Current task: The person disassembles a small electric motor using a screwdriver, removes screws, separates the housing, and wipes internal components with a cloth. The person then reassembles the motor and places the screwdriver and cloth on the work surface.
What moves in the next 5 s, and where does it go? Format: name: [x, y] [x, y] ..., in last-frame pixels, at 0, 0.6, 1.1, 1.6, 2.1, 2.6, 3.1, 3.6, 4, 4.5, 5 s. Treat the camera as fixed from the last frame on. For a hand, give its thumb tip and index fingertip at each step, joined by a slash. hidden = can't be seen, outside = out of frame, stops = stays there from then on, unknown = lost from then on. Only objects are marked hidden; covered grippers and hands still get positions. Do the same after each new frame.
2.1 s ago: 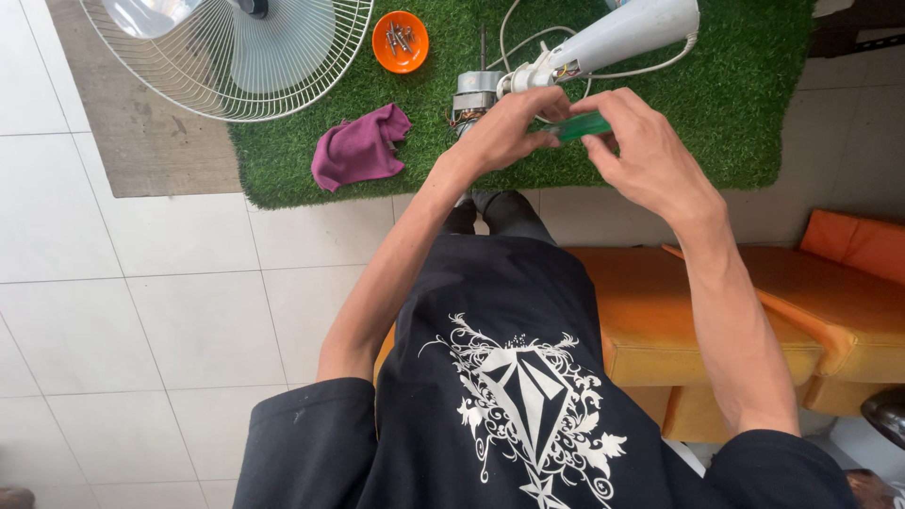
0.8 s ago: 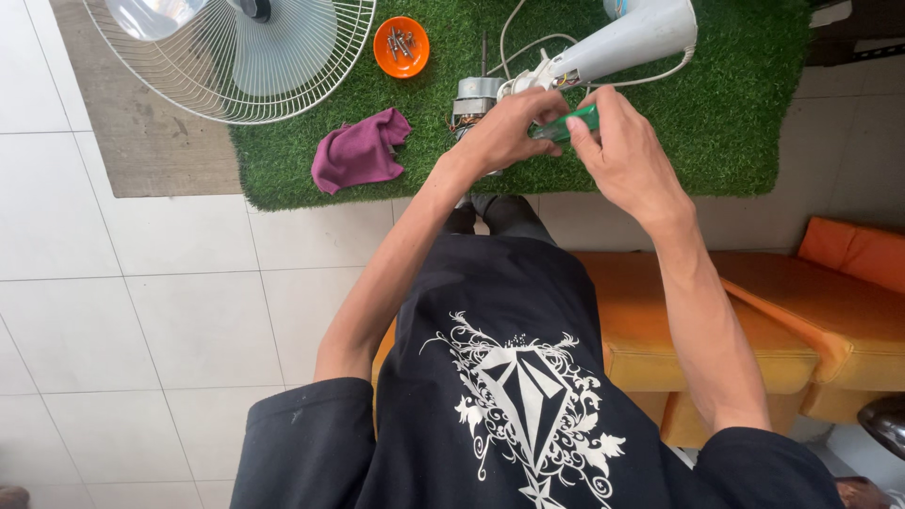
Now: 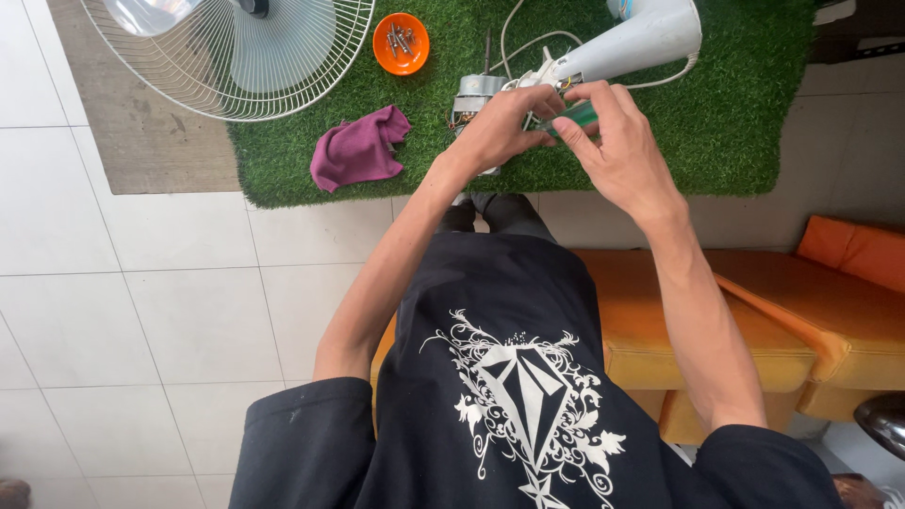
green-handled screwdriver: [563, 122] [555, 130] [570, 125] [551, 142] [549, 125] [557, 137] [577, 140] [575, 122] [514, 151] [500, 156] [508, 155]
fan motor with copper windings: [478, 95] [480, 100] [476, 99] [480, 96] [487, 84] [487, 84] [502, 91] [500, 89] [495, 87] stops
small gearbox with white wheel: hidden [487, 165] [481, 162] [475, 160] [468, 150] [468, 150] [484, 152] [484, 150] [482, 150] stops
small metal screw: hidden hidden hidden [476, 115] [415, 58] hidden hidden hidden hidden hidden hidden
left hand: [552, 144]/[558, 107] [491, 166]/[496, 148] [496, 155]/[493, 143] [475, 118]/[472, 111] [417, 63]/[413, 60] [385, 59]/[372, 42] [489, 158]/[466, 110] [499, 171]/[465, 102] [492, 172]/[464, 104] [480, 174]/[462, 103] [484, 173]/[462, 104]
right hand: [561, 120]/[572, 95] [574, 134]/[573, 98] [609, 117]/[598, 102] [587, 134]/[585, 113] [588, 119]/[586, 96] [594, 131]/[598, 108] [613, 135]/[617, 121] [555, 123]/[558, 123] [482, 158]/[506, 160] [479, 163]/[495, 142] [478, 161]/[508, 149]

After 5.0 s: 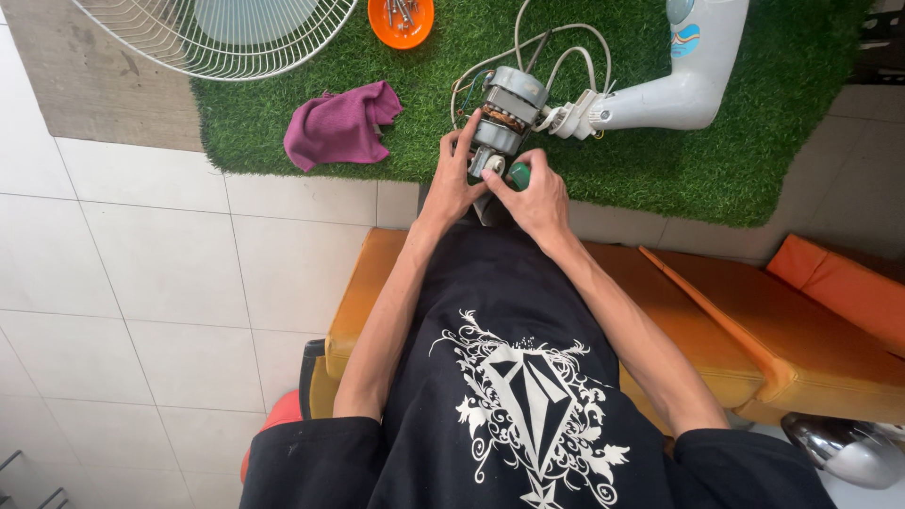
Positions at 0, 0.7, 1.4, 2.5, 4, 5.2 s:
green-handled screwdriver: [519, 175] [524, 177] [512, 182] [571, 144] [513, 163] [520, 138]
fan motor with copper windings: [513, 98] [513, 98] [510, 99] [512, 103] [538, 100] [538, 100]
grey metal motor end cover: [496, 136] [497, 136] [493, 137] [499, 140] [452, 171] [451, 85]
small gearbox with white wheel: [486, 164] [487, 165] [483, 167] [496, 168] [438, 199] [447, 125]
left hand: [490, 186]/[476, 114] [493, 190]/[475, 114] [484, 187]/[474, 113] [520, 171]/[472, 105] [453, 201]/[421, 125] [426, 105]/[466, 110]
right hand: [486, 179]/[519, 168] [500, 187]/[520, 170] [489, 189]/[505, 161] [544, 148]/[579, 104] [494, 168]/[499, 146] [479, 158]/[490, 96]

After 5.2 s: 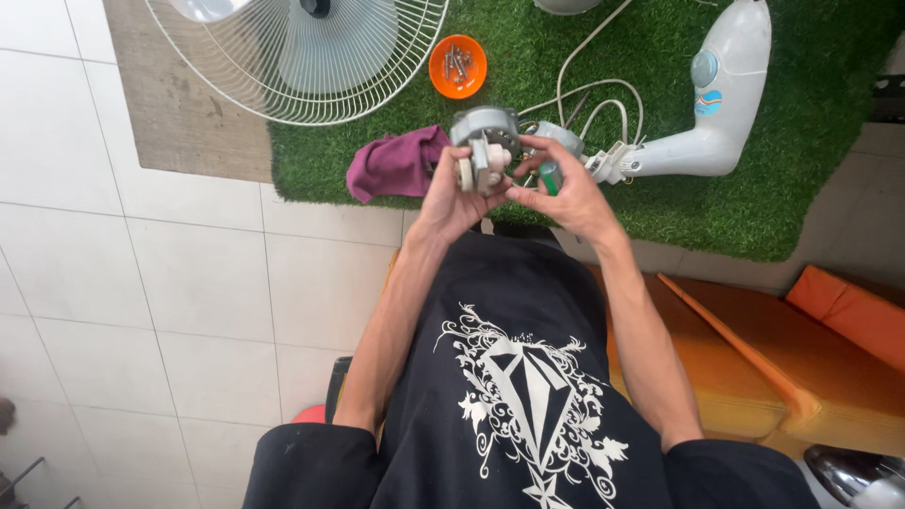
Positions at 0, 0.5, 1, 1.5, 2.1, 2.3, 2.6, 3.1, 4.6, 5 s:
green-handled screwdriver: [549, 177] [557, 177] [574, 127] [576, 50] [616, 57] [621, 78] [679, 79] [645, 166] [604, 172] [601, 179]
grey metal motor end cover: [486, 130] [502, 132] [525, 89] [531, 24] [561, 46] [558, 60] [529, 83] [498, 117] [484, 111] [488, 103]
small gearbox with white wheel: [482, 164] [481, 159] [508, 121] [514, 49] [545, 75] [559, 105] [544, 123] [524, 154] [511, 147] [512, 142]
left hand: [463, 146]/[499, 152] [470, 144]/[499, 162] [493, 104]/[524, 129] [477, 33]/[518, 70] [523, 46]/[534, 47] [538, 70]/[554, 62] [526, 106]/[532, 86] [503, 147]/[484, 99] [492, 138]/[476, 99] [494, 133]/[482, 90]
right hand: [511, 194]/[522, 140] [517, 189]/[528, 143] [536, 122]/[559, 95] [541, 44]/[553, 58] [579, 60]/[585, 75] [596, 72]/[599, 68] [709, 68]/[686, 81] [723, 175]/[674, 163] [649, 187]/[625, 169] [620, 205]/[614, 193]

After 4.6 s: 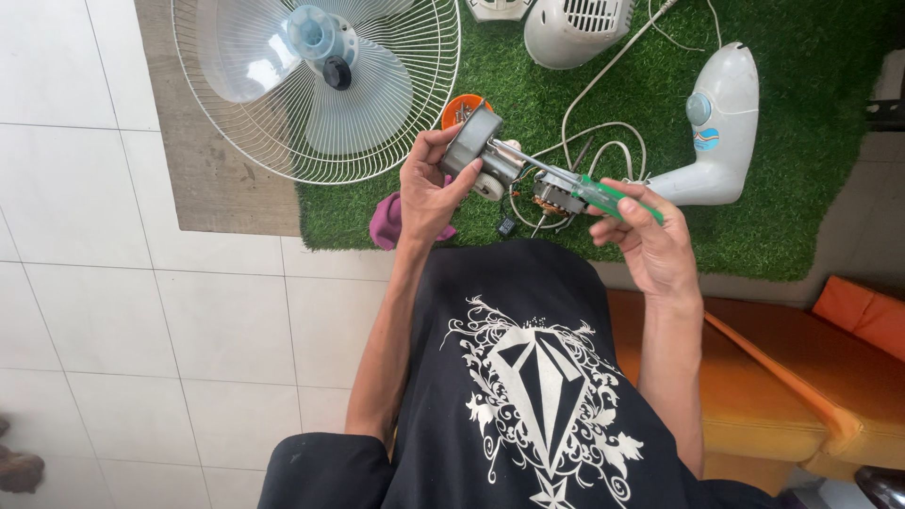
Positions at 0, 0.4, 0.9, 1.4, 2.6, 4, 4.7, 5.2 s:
green-handled screwdriver: [587, 189] [583, 196] [561, 198] [544, 212] [540, 227] [550, 221] [550, 225] [551, 231]
small gearbox with white wheel: [498, 171] [498, 166] [484, 172] [473, 175] [485, 178] [483, 176] [483, 183] [488, 193]
left hand: [480, 164]/[463, 131] [480, 158]/[467, 121] [468, 144]/[466, 134] [451, 128]/[455, 148] [481, 121]/[472, 145] [476, 131]/[466, 139] [477, 139]/[466, 150] [484, 146]/[469, 165]
right hand: [629, 200]/[607, 186] [602, 218]/[598, 208] [587, 215]/[583, 212] [564, 232]/[568, 241] [555, 237]/[550, 266] [551, 244]/[571, 234] [551, 250]/[571, 230] [555, 258]/[571, 240]

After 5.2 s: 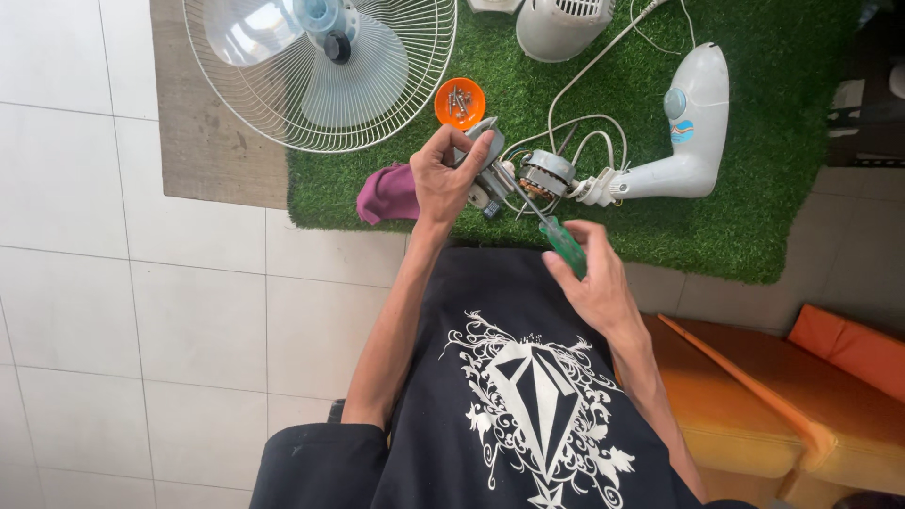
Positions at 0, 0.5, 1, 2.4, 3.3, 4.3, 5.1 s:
green-handled screwdriver: [550, 228] [541, 228] [542, 220] [531, 152] [544, 155] [541, 165] [540, 170]
grey metal motor end cover: [481, 146] [479, 141] [477, 131] [441, 77] [446, 86] stops
small gearbox with white wheel: [489, 185] [487, 184] [489, 174] [467, 123] [472, 132] stops
left hand: [488, 137]/[472, 156] [488, 134]/[472, 152] [483, 125]/[469, 144] [445, 69]/[441, 86] [451, 72]/[441, 96] [458, 79]/[449, 98] [450, 75]/[444, 97]
right hand: [552, 254]/[569, 237] [549, 254]/[558, 240] [551, 246]/[555, 238] [542, 173]/[548, 162] [549, 177]/[568, 155] [548, 185]/[560, 170] [544, 189]/[563, 166]

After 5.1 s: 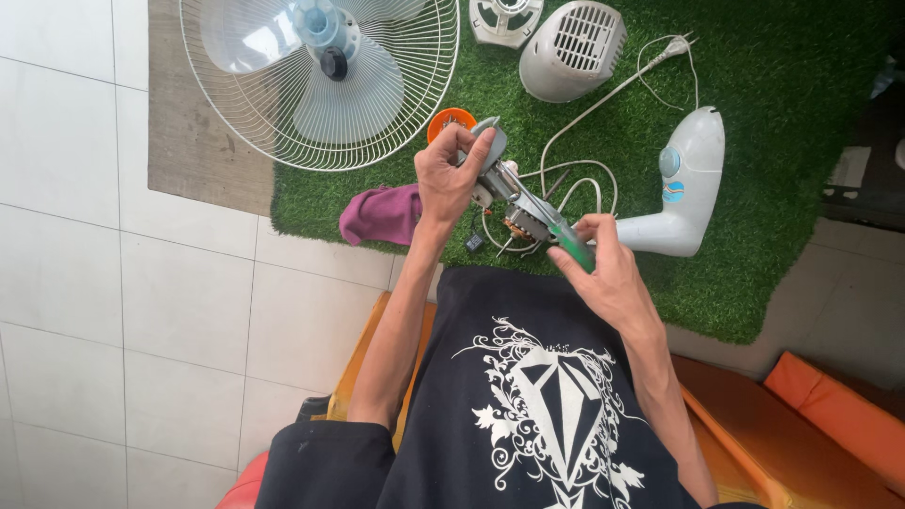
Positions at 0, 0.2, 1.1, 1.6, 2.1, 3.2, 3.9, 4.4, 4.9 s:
green-handled screwdriver: [557, 230] [556, 229] [558, 228] [557, 225] [555, 230] [577, 232] [553, 162] [491, 79] [552, 104]
grey metal motor end cover: [484, 146] [484, 146] [481, 146] [478, 143] [482, 145] [489, 143] [430, 184] [442, 190] [475, 185]
small gearbox with white wheel: [495, 184] [494, 184] [491, 186] [488, 183] [492, 184] [491, 180] [470, 91] [479, 87] [505, 120]
left hand: [487, 135]/[478, 152] [487, 135]/[477, 153] [483, 138]/[478, 149] [481, 135]/[475, 150] [486, 137]/[479, 153] [476, 129]/[476, 148] [396, 166]/[415, 180] [412, 171]/[430, 187] [463, 153]/[461, 152]
right hand: [559, 250]/[578, 230] [558, 249]/[573, 236] [564, 243]/[571, 236] [563, 247]/[572, 233] [556, 250]/[571, 241] [566, 244]/[580, 226] [540, 182]/[547, 182] [480, 109]/[495, 75] [519, 125]/[537, 127]

